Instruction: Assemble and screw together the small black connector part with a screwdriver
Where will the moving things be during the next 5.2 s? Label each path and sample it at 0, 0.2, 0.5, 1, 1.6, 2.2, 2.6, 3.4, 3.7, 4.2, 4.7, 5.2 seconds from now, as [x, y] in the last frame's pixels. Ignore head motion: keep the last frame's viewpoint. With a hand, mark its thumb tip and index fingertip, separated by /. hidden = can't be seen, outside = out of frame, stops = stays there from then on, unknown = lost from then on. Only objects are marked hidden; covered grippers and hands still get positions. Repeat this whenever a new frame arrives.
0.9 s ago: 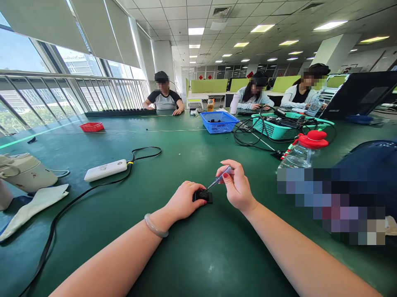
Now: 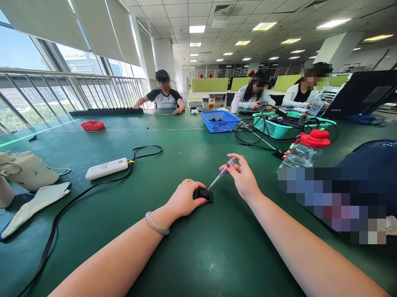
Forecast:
right hand: [225, 163]/[228, 157] [225, 163]/[228, 159] [225, 163]/[228, 160] [220, 169]/[222, 166] [222, 168]/[223, 162] [216, 169]/[219, 165] [229, 162]/[232, 158] [226, 165]/[229, 159] [224, 167]/[227, 159] [223, 164]/[227, 157] [220, 168]/[224, 164] [222, 169]/[224, 165]

